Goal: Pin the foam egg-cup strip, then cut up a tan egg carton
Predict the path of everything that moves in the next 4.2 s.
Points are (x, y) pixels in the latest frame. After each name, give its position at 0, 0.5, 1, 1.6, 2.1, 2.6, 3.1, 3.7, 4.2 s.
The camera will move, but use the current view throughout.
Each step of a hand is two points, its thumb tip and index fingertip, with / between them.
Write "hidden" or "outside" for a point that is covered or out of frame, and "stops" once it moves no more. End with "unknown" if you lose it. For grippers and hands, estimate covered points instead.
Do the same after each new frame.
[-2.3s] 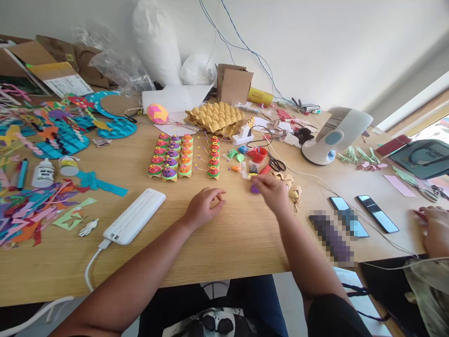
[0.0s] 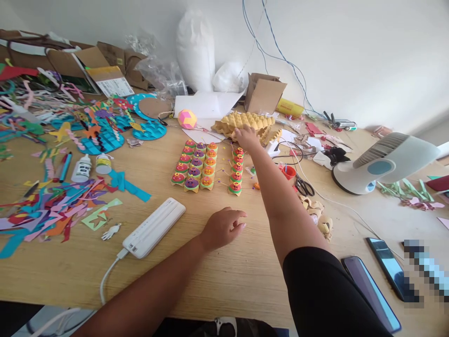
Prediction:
tan egg carton: (246, 123) (266, 88) (245, 123) (245, 125) (245, 125) (245, 125) (245, 121) (271, 96) (280, 181)
left hand: (242, 224)/(246, 217) (242, 224)/(247, 217) (242, 224)/(246, 216) (242, 224)/(245, 216) (242, 223)/(246, 216) (242, 223)/(246, 216) (242, 223)/(246, 216) (242, 221)/(245, 214) (241, 242)/(245, 205)
right hand: (235, 129)/(234, 131) (282, 106)/(272, 102) (236, 143)/(238, 137) (259, 141)/(263, 143) (255, 142)/(259, 137) (246, 144)/(245, 137) (251, 137)/(249, 130) (277, 137)/(274, 124) (300, 240)/(287, 224)

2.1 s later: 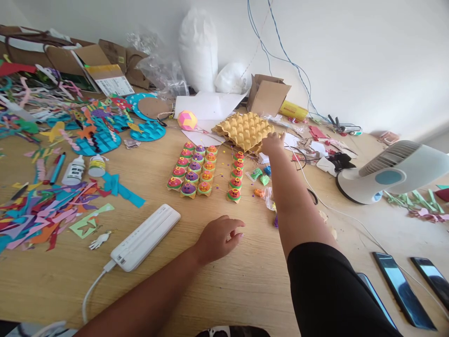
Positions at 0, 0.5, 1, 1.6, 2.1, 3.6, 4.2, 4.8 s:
tan egg carton: (246, 128) (247, 128) (246, 124) (275, 99) (282, 194) (236, 299) (239, 288) (239, 287)
left hand: (239, 234)/(244, 226) (240, 234)/(244, 226) (240, 234)/(244, 226) (239, 232)/(244, 224) (236, 261)/(243, 216) (191, 282)/(192, 252) (201, 320)/(205, 302) (202, 321)/(205, 300)
right hand: (257, 146)/(261, 141) (247, 148)/(246, 140) (252, 141)/(250, 134) (280, 143)/(277, 130) (302, 260)/(288, 242) (305, 311)/(298, 290) (306, 212)/(309, 204) (288, 198)/(289, 193)

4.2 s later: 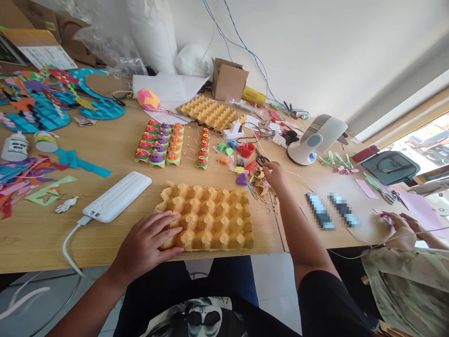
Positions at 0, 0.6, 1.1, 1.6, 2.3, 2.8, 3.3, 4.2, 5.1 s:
tan egg carton: (207, 217) (207, 216) (206, 216) (200, 220) (200, 222) (192, 166) (203, 212) (205, 220) (200, 217)
red-handled utility knife: (250, 167) (254, 170) (282, 193) (265, 221) (266, 223) (296, 220) (276, 210) (263, 189) (251, 231)
left hand: (179, 244)/(181, 230) (180, 244)/(181, 230) (180, 244)/(183, 226) (162, 243)/(157, 218) (190, 249)/(209, 238) (174, 218)/(170, 189) (184, 229)/(188, 210) (192, 256)/(198, 236) (217, 262)/(221, 237)
right hand: (259, 167)/(262, 162) (247, 161)/(249, 158) (281, 199)/(285, 195) (245, 249)/(249, 231) (251, 252)/(248, 235) (284, 237)/(277, 225) (261, 228)/(262, 214) (255, 205)/(254, 201) (258, 238)/(247, 224)

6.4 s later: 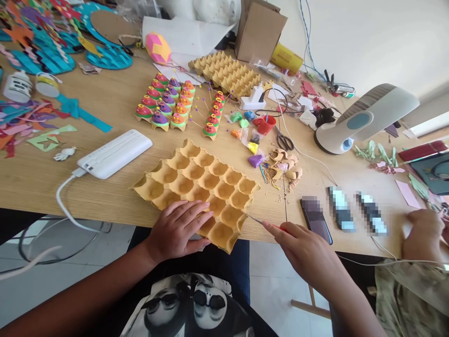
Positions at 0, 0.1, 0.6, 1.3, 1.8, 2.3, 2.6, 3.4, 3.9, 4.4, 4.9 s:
tan egg carton: (199, 191) (200, 191) (197, 191) (197, 191) (201, 191) (219, 196) (222, 197) (224, 195) (224, 191) (224, 190) (227, 187)
red-handled utility knife: (265, 225) (266, 224) (263, 222) (263, 220) (266, 231) (258, 249) (244, 254) (237, 253) (232, 250) (231, 249) (236, 241)
left hand: (210, 237)/(212, 212) (210, 237)/(212, 212) (210, 237)/(212, 212) (211, 236)/(212, 212) (211, 238)/(218, 219) (188, 229)/(201, 229) (184, 243)/(201, 228) (196, 244)/(208, 225) (196, 238)/(208, 224) (197, 235)/(212, 223) (212, 237)/(220, 221)
right hand: (285, 238)/(263, 221) (283, 235)/(263, 219) (280, 234)/(262, 217) (282, 231)/(258, 213) (274, 241)/(262, 220) (268, 265)/(257, 240) (261, 283)/(246, 248) (241, 285)/(236, 251) (237, 285)/(235, 249) (233, 282)/(235, 247) (237, 273)/(239, 238)

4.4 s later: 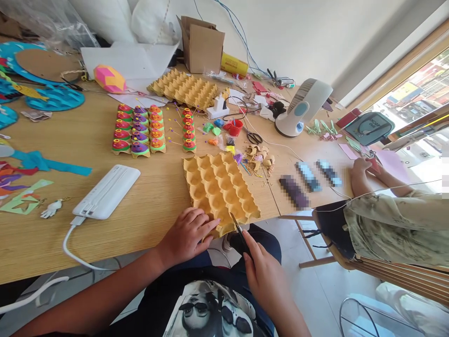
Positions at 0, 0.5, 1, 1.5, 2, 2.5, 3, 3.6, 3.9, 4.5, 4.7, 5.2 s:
red-handled utility knife: (241, 233) (242, 226) (241, 223) (243, 227) (250, 228) (246, 230) (243, 228) (242, 227) (242, 226) (240, 222) (241, 226) (240, 222)
left hand: (210, 233)/(219, 220) (222, 230)/(224, 216) stops
right hand: (249, 254)/(243, 231) (250, 248)/(243, 223) (250, 247)/(242, 220) (252, 250)/(244, 224) (257, 246)/(249, 220) (254, 248)/(246, 223) (253, 248)/(245, 224) (255, 251)/(244, 224) (254, 250)/(244, 223) (251, 246)/(242, 220) (254, 251)/(244, 224) (251, 247)/(242, 221)

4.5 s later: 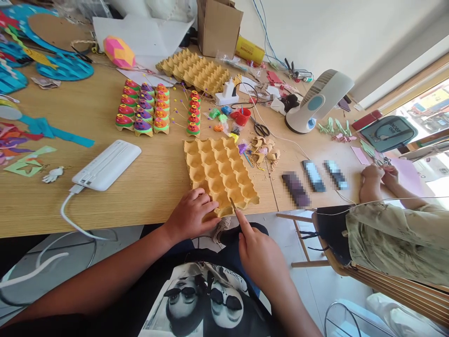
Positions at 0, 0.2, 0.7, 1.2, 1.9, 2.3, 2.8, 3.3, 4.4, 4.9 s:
red-handled utility knife: (236, 212) (237, 215) (236, 211) (236, 211) (241, 194) (232, 190) (235, 195) stops
right hand: (244, 236)/(237, 209) (246, 241)/(239, 213) (244, 237)/(238, 210) (242, 235)/(237, 209) (242, 208)/(239, 191) (228, 198)/(234, 184) (304, 211)/(303, 210) (252, 225)/(255, 215) (294, 208)/(294, 205) (297, 204)/(308, 200)

